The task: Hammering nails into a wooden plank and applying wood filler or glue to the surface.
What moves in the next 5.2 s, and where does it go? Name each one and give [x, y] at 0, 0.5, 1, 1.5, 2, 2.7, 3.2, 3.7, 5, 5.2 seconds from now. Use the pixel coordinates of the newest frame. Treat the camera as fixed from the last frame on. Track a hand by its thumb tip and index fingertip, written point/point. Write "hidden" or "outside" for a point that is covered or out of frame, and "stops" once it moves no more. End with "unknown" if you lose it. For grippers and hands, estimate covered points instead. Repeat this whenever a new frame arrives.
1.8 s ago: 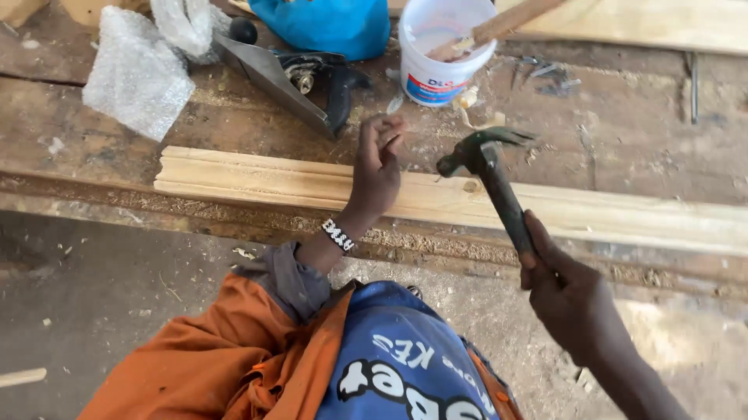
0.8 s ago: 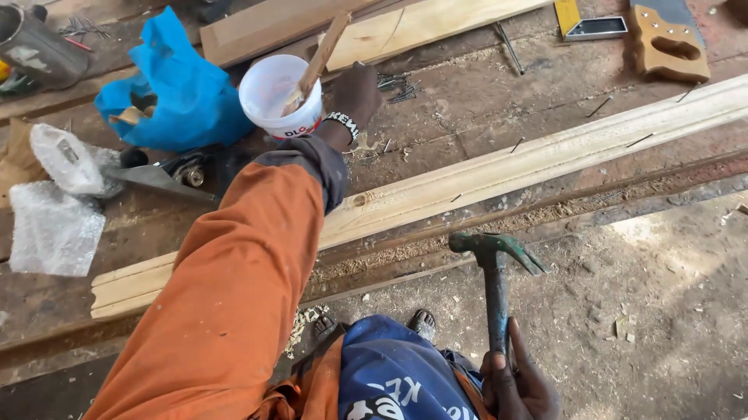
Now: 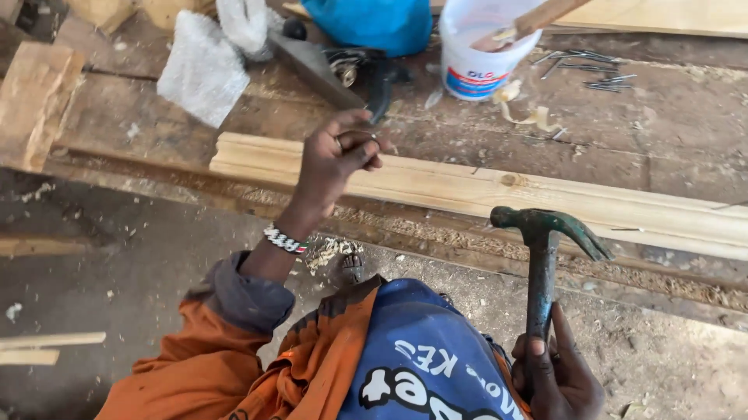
claw hammer: [541, 280] [496, 250] [450, 215] [436, 211] [449, 210] [557, 257] [611, 306] [650, 348] [527, 232] [545, 250]
long moulded wooden plank: [561, 203] [561, 203] [561, 203] [561, 203] [561, 203] [641, 205] [666, 209] stops
small metal nail: [376, 139] [364, 181] [378, 184] [440, 183] stops
left hand: [380, 144]/[378, 127] [360, 180]/[370, 175] [367, 192]/[376, 179] [353, 184]/[372, 171] [338, 159]/[336, 133] [441, 202]/[429, 144] [614, 92]/[593, 101] [613, 80]/[613, 79] [374, 124]/[378, 122] [386, 114]/[383, 111]
right hand: [536, 340]/[560, 308] [500, 316]/[521, 276] [467, 282]/[483, 241] [460, 277]/[473, 235] [467, 277]/[480, 238] [545, 319]/[568, 291] [588, 370]/[616, 343] [623, 392]/[653, 371] [516, 296]/[547, 254] [530, 315]/[562, 275]

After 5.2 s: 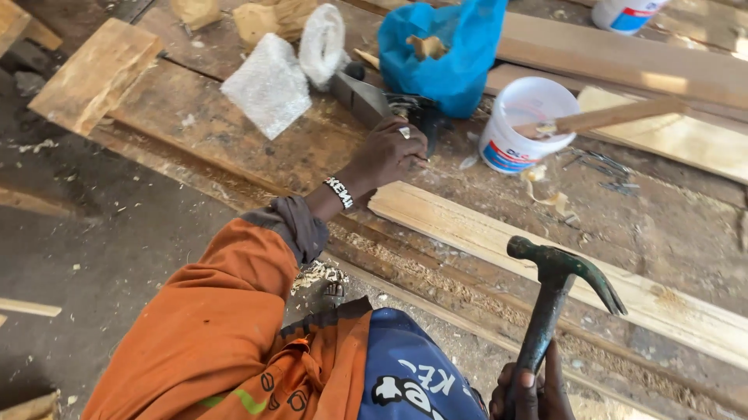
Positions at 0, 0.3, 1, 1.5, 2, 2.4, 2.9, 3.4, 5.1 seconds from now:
claw hammer: [546, 315] [553, 333] [541, 305] [534, 305] [516, 296] [503, 288] [517, 248] [536, 222] outside
small metal nail: [423, 161] [418, 179] [423, 187] [448, 191] [443, 190] [442, 193] [447, 196] [444, 202] [444, 202]
left hand: [423, 162]/[421, 159] [420, 179]/[422, 171] [426, 192]/[424, 190] [448, 199]/[451, 196] [441, 194]/[447, 196] [441, 197]/[442, 199] [441, 201]/[448, 197] [422, 194]/[445, 185] [625, 162]/[635, 165]
right hand: [525, 373]/[556, 341] [532, 391]/[563, 362] [522, 361]/[552, 331] [519, 367]/[545, 337] [506, 354]/[533, 322] [495, 345]/[520, 311] [523, 305]/[540, 265] [548, 277]/[562, 237] outside

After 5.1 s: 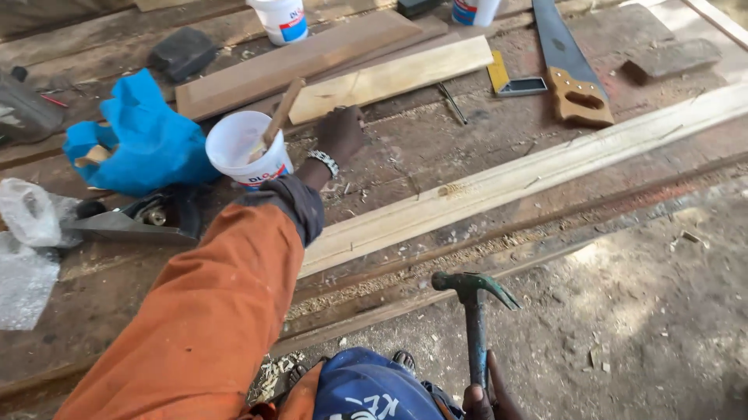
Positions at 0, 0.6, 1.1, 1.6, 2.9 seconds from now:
claw hammer: [476, 327] [438, 312] [404, 298] [321, 295] [298, 293]
small metal nail: hidden hidden [187, 228] [212, 291] [245, 286]
left hand: [353, 127]/[362, 123] [371, 137]/[366, 145] [197, 230]/[204, 219] [208, 291]/[216, 283] [233, 297]/[237, 285]

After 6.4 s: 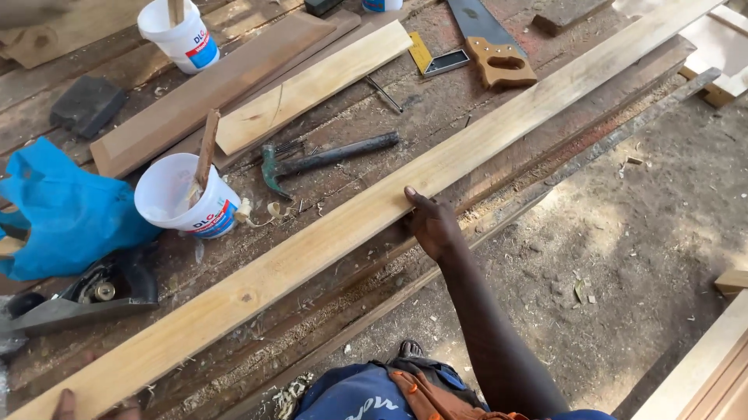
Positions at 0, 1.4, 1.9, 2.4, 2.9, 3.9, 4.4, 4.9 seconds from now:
long moulded wooden plank: [403, 192] [479, 157] stops
open white glue tub: [187, 198] [220, 181] [271, 191] [353, 192] [426, 165] [747, 61] outside outside
wooden glue stick: [206, 155] [249, 196] [353, 182] [400, 213] [487, 185] outside outside outside
left hand: [72, 393]/[117, 405] [236, 226]/[165, 166] [292, 231]/[219, 166] [379, 222]/[318, 158] [433, 195]/[386, 127] outside/[732, 23] outside outside
right hand: [410, 201]/[405, 193] [267, 201]/[278, 193] [381, 180]/[378, 165] [437, 217]/[428, 210] [523, 184]/[508, 190] outside outside outside

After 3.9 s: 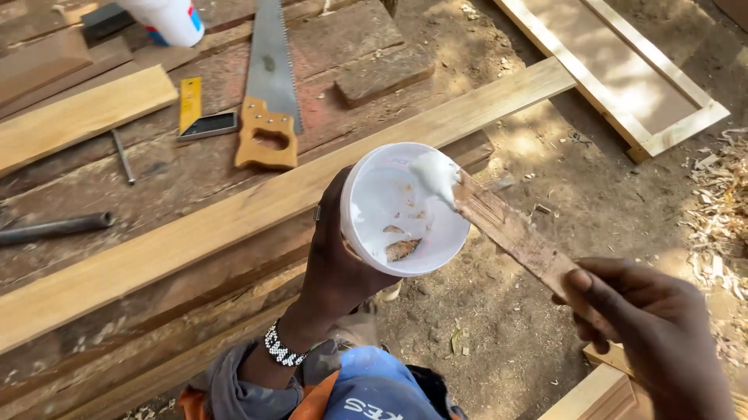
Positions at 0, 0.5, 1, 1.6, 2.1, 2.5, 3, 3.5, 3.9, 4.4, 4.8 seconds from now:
open white glue tub: [406, 210] [478, 129] [469, 67] [372, 99] [327, 142] [317, 167] [268, 193] [251, 197] [237, 203] [243, 205] [235, 209]
wooden glue stick: [520, 241] [589, 196] [603, 111] [564, 130] [578, 121] [592, 97] [544, 125] [554, 110] [470, 163] [450, 159] [607, 118]
left hand: [414, 266]/[350, 174] [504, 152]/[451, 69] [518, 91]/[456, 23] [462, 107]/[400, 55] [434, 145]/[365, 100] [427, 174]/[359, 136] [363, 207]/[289, 172] [321, 213]/[256, 176] [307, 216]/[245, 181] [314, 218]/[255, 184] [308, 217]/[238, 185]
right hand: [575, 278]/[565, 272] [627, 235]/[620, 230] [620, 144]/[624, 139] [594, 160]/[596, 153] [612, 155]/[616, 147] [625, 132]/[627, 120] [583, 157]/[583, 146] [585, 140]/[581, 132] [524, 197]/[513, 192] [508, 186]/[500, 175] [637, 153]/[642, 143]

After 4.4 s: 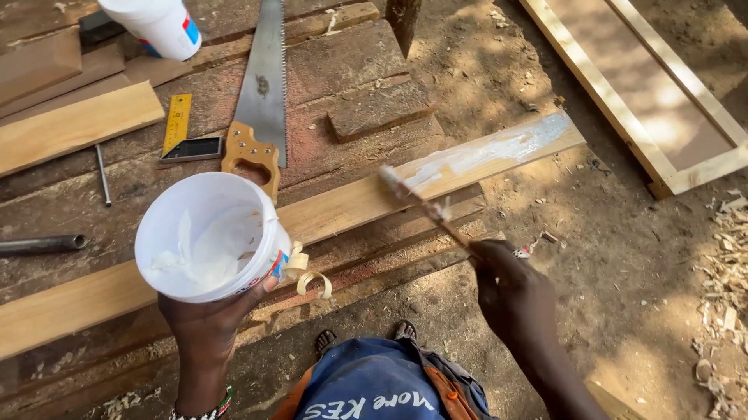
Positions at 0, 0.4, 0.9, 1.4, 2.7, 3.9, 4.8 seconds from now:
open white glue tub: [210, 239] [205, 241] [223, 242] [227, 243] [149, 326] outside [47, 371]
wooden glue stick: [432, 212] [609, 185] [607, 179] [585, 191] [486, 203] [429, 251] [285, 295]
left hand: [268, 279]/[207, 240] [263, 276]/[189, 239] [282, 278]/[205, 236] [286, 280]/[214, 243] [218, 355]/[124, 319] outside [102, 414]/[2, 366]
right hand: [485, 257]/[479, 243] [635, 231]/[642, 221] [642, 222]/[636, 216] [630, 227]/[631, 219] [512, 247]/[509, 239] [445, 303]/[446, 288] [322, 346]/[326, 317]

